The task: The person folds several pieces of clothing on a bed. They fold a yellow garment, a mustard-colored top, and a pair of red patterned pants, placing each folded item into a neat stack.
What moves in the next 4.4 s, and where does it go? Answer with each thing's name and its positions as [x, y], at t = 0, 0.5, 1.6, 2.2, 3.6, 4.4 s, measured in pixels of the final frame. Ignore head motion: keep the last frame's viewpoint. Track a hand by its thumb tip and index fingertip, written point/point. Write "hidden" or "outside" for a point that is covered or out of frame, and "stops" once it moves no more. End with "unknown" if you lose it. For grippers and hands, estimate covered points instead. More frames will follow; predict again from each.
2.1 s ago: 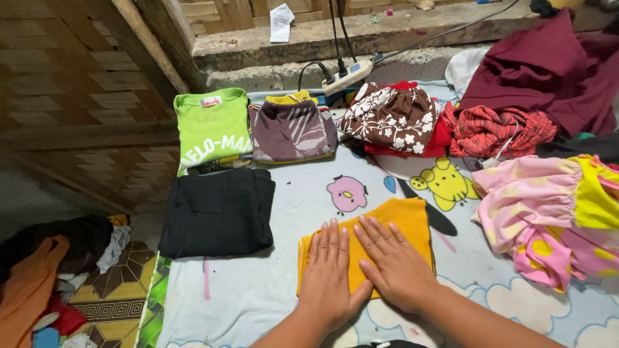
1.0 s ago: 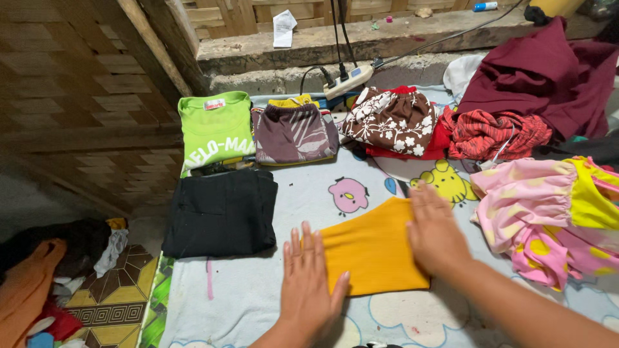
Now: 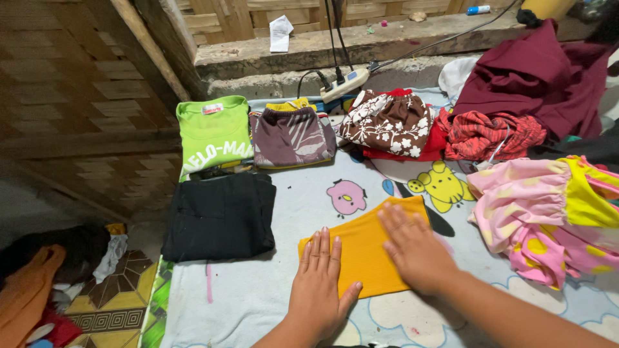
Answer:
mustard yellow top: [365, 250] [373, 253] [373, 262] [373, 262] [336, 260] [337, 259]
left hand: [361, 285]/[336, 240] [356, 279]/[340, 239] [353, 276]/[347, 238] [352, 255]/[340, 235] [337, 276]/[318, 239] [336, 277]/[317, 237]
right hand: [388, 246]/[384, 213] [399, 216]/[387, 191] [397, 250]/[396, 221] [407, 240]/[427, 243] [346, 252]/[348, 217] [348, 272]/[360, 243]

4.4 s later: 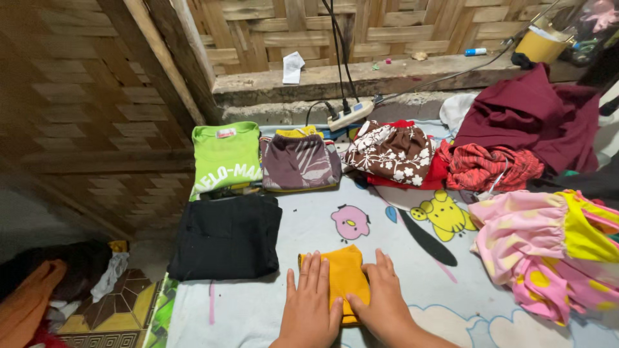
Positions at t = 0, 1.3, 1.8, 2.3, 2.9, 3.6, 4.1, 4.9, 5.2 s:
mustard yellow top: [340, 282] [350, 278] [351, 251] [362, 194] [421, 113] [408, 137] [431, 131] [417, 142] [417, 142]
brown floral shorts: [391, 152] [391, 152] [391, 152] [402, 123] [445, 148] stops
red patterned pants: [491, 167] [491, 167] [491, 167] [491, 167] [491, 167] [491, 167] [519, 141] [472, 163] [447, 220]
left hand: [340, 300]/[322, 260] [333, 254]/[312, 256] [333, 225]/[334, 239] [350, 174]/[350, 179] [397, 101]/[402, 101] [407, 135]/[398, 117] [420, 122]/[409, 97] [481, 208]/[473, 174] [449, 189]/[441, 189]
right hand: [352, 295]/[363, 266] [369, 284]/[383, 264] [400, 188]/[426, 185] [428, 122]/[427, 126] [453, 93]/[430, 106] [413, 135]/[418, 115] [455, 142]/[466, 122] [493, 164]/[502, 168] [446, 208]/[478, 176]

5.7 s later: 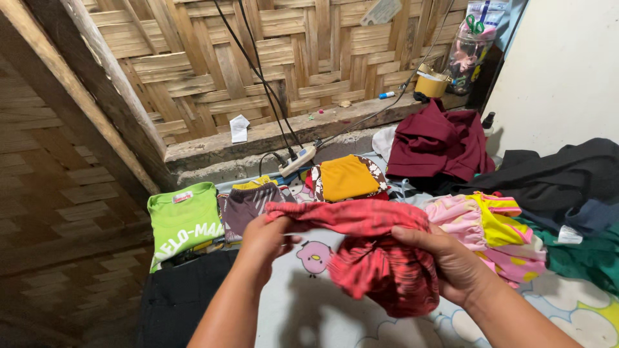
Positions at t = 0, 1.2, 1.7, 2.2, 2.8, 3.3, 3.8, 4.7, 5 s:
red patterned pants: [379, 253] [342, 300] [292, 299] [308, 215] [327, 313] [342, 326] [360, 307] [327, 315] [337, 301]
left hand: [290, 217]/[297, 218] [279, 167]/[284, 173] [217, 270]/[206, 258] [186, 275]/[184, 259] [276, 325]/[274, 333] [331, 285]/[325, 306] [324, 273]/[332, 253] [326, 265]/[327, 246] [293, 280]/[297, 266]
right hand: [394, 233]/[371, 221] [383, 283]/[360, 250] [421, 242]/[432, 226] [465, 197]/[459, 185] [379, 310]/[377, 290] [338, 278]/[344, 253] [353, 244]/[347, 238] [343, 266]/[323, 242] [358, 231]/[341, 230]

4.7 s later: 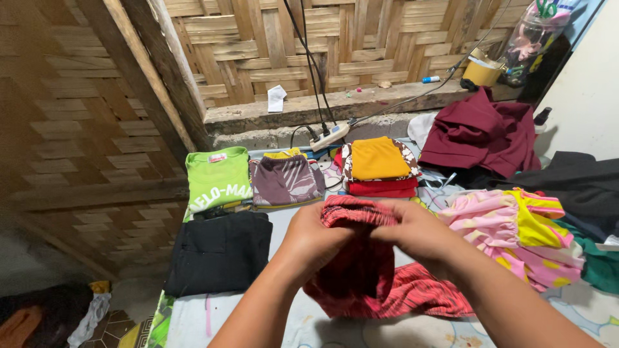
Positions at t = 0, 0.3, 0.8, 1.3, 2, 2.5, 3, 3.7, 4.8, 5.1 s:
red patterned pants: [366, 266] [374, 255] [367, 261] [375, 261] [386, 257] [383, 251] [376, 257] [377, 260] [355, 244] [337, 230]
left hand: [358, 232]/[360, 216] [321, 244]/[325, 232] [326, 235]/[331, 227] [356, 248]/[370, 225] [353, 244]/[359, 231] [358, 234]/[370, 221] [350, 222]/[360, 220] [343, 213]/[362, 209] [340, 241]/[339, 221] [274, 213]/[284, 230]
right hand: [373, 237]/[354, 213] [395, 204]/[377, 202] [386, 212]/[371, 211] [389, 221]/[367, 213] [415, 205]/[386, 208] [408, 207]/[386, 200] [391, 227]/[374, 217] [396, 232]/[375, 215] [449, 162]/[435, 168] [534, 140]/[553, 131]

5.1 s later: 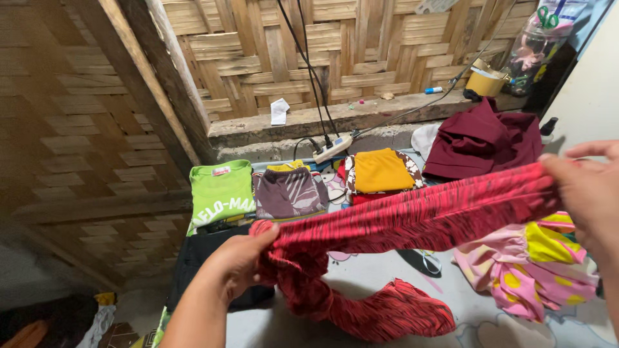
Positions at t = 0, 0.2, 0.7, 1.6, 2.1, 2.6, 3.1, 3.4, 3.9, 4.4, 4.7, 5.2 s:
red patterned pants: [339, 246] [346, 273] [401, 225] [384, 258] [373, 257] [373, 263] [375, 265] [371, 268] [372, 270] [359, 263] [347, 260] [347, 235]
left hand: [276, 229]/[286, 246] [343, 223]/[342, 230] [282, 245]/[289, 241] [353, 224]/[364, 222] [342, 212]/[366, 206] [339, 225]/[357, 208] [347, 244]/[367, 227] [357, 260]/[370, 245] [357, 259]/[364, 248] [333, 203]/[365, 210] [348, 202]/[372, 215] [240, 185]/[252, 187]
right hand: [537, 157]/[556, 149] [412, 232]/[425, 183] [472, 173]/[456, 166] [410, 230]/[390, 218] [404, 277]/[376, 245] [391, 260]/[367, 239] [377, 272]/[354, 241] [391, 236]/[368, 221] [394, 230]/[370, 218] [378, 226]/[382, 213] [378, 209]/[365, 219] [513, 185]/[515, 189]

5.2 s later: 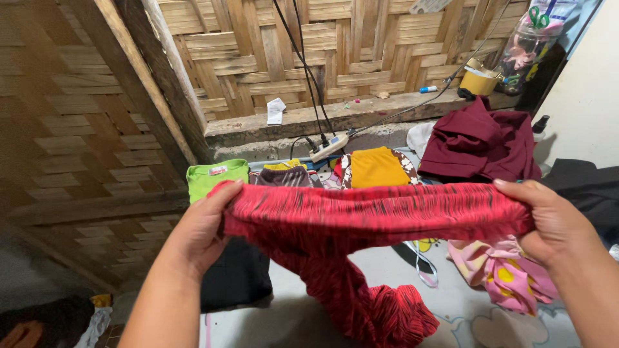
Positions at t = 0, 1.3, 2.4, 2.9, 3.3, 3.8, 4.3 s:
red patterned pants: [343, 232] [340, 206] [340, 269] [317, 303] [323, 316] [327, 301] [333, 279]
left hand: [235, 184]/[248, 186] [232, 206]/[252, 210] [224, 251]/[234, 261] [228, 325]/[222, 342] [245, 341]/outside [232, 311]/[227, 324] [225, 272]/[225, 291]
right hand: [505, 180]/[507, 183] [476, 216]/[485, 189] [523, 246]/[513, 238] [549, 297]/[545, 296] [462, 337]/[482, 323] [548, 288]/[534, 283] [570, 279]/[552, 277]

